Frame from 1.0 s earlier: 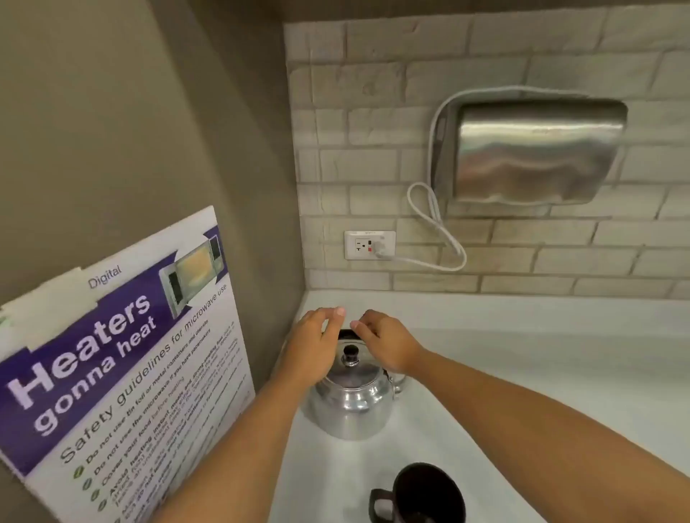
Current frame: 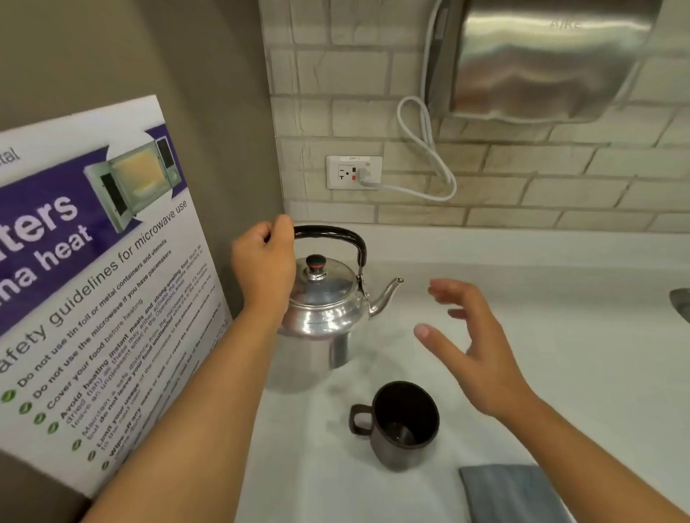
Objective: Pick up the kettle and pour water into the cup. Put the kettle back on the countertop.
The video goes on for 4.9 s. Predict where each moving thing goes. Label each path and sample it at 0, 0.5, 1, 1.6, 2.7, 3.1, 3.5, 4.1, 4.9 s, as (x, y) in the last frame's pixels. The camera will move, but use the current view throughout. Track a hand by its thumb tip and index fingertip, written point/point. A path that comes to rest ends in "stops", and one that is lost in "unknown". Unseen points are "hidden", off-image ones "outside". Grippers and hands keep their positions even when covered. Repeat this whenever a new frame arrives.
silver kettle with black handle: (317, 313) (321, 364) (329, 393) (334, 379) (332, 367) (332, 371) (335, 386) (346, 312) (335, 316)
dark brown mug: (403, 425) (413, 417) (434, 399) (437, 397) (433, 393) stops
left hand: (286, 227)/(282, 256) (292, 233)/(290, 274) (334, 253)/(329, 289) (371, 253)/(363, 288) (389, 235)/(374, 268) (378, 240)/(365, 269) (340, 255)/(337, 292) (289, 188)/(288, 214) (309, 249)/(306, 269)
right hand: (417, 326)/(428, 286) (396, 454)/(413, 385) (412, 429)/(440, 373) (415, 430)/(440, 371) (416, 429)/(438, 370) (416, 430)/(438, 370) (416, 431)/(438, 369) (427, 408)/(462, 322) (347, 260)/(348, 265)

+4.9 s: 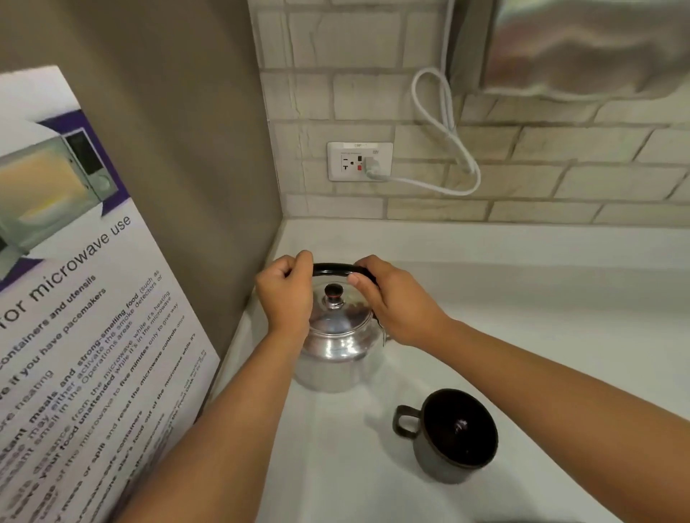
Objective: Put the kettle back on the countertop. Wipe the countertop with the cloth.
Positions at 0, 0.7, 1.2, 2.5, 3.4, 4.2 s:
gray folded cloth: outside outside hidden (519, 503) outside outside
left hand: (306, 258)/(301, 284) (313, 237)/(309, 263) (327, 257)/(304, 277) (373, 463)/(350, 416) (349, 463)/(346, 423) (376, 479)/(363, 431)
right hand: (351, 273)/(352, 276) (352, 255)/(352, 255) (353, 268)/(354, 275) outside/(535, 499) outside outside

